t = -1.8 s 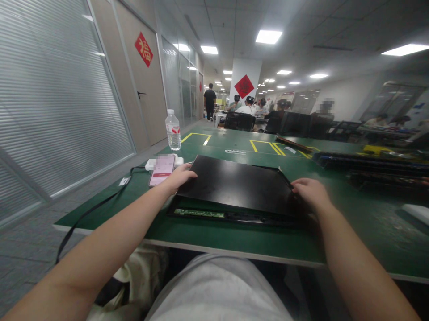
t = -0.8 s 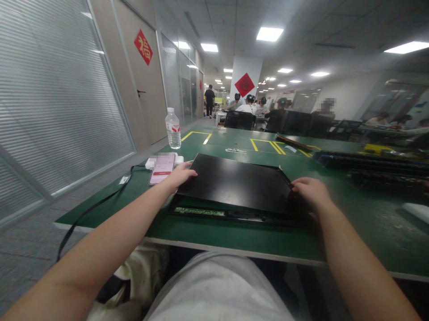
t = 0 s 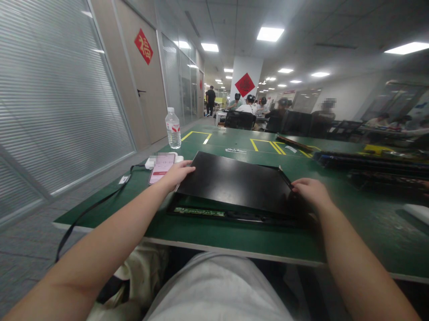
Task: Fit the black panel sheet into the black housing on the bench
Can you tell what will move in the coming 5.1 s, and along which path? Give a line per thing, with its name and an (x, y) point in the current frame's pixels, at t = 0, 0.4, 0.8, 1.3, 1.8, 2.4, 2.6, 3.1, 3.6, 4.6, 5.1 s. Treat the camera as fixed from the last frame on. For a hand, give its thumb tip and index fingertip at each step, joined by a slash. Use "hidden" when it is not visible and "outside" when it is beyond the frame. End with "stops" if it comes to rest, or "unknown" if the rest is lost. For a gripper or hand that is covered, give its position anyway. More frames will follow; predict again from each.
left hand: (199, 170)/(198, 165) (197, 176)/(196, 172) (196, 180)/(195, 178) (196, 181)/(195, 178) (196, 180)/(196, 177) (195, 178)/(197, 167) (195, 180)/(196, 170) (193, 181)/(195, 172) (188, 180)/(195, 172) (188, 179)/(195, 172) (189, 179)/(196, 169)

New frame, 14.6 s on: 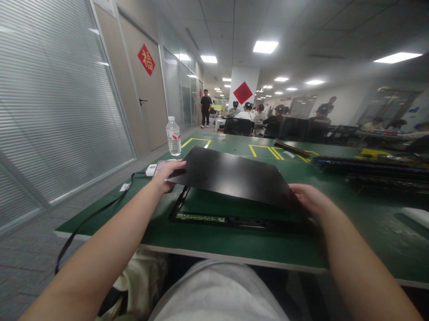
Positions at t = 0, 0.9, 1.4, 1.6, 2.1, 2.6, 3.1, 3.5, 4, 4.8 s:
black panel sheet: (233, 175) (236, 180) (237, 184) (237, 184) (237, 185) stops
left hand: (189, 165)/(188, 162) (194, 172)/(194, 168) (197, 177)/(195, 174) (197, 178)/(196, 175) (197, 178)/(196, 174) (199, 180)/(198, 176) stops

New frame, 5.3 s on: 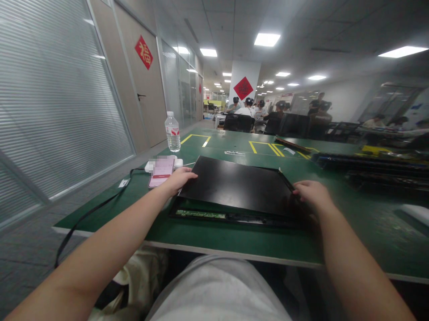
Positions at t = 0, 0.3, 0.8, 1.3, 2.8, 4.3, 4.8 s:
left hand: (199, 178)/(198, 174) (199, 176)/(197, 176) (199, 177)/(195, 176) (201, 177)/(195, 174) (201, 176)/(197, 173) (200, 183)/(193, 182) (199, 184)/(192, 183)

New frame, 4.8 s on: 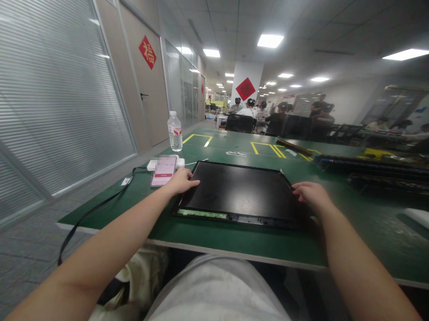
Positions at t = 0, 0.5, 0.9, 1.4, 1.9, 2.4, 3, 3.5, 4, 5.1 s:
left hand: (200, 183)/(193, 182) (194, 181)/(194, 183) (188, 183)/(195, 183) (187, 181)/(196, 181) (202, 190)/(204, 178) (197, 207)/(210, 189) (192, 210)/(211, 188) (192, 208)/(211, 188) (192, 208)/(210, 188) (192, 180)/(197, 178)
right hand: (296, 191)/(291, 187) (299, 192)/(292, 188) (298, 192)/(292, 188) (298, 192)/(292, 189) (289, 189)/(282, 185) (282, 196)/(274, 190) (282, 196)/(273, 190) (281, 197)/(273, 190) (281, 197)/(273, 191) (299, 201)/(290, 194)

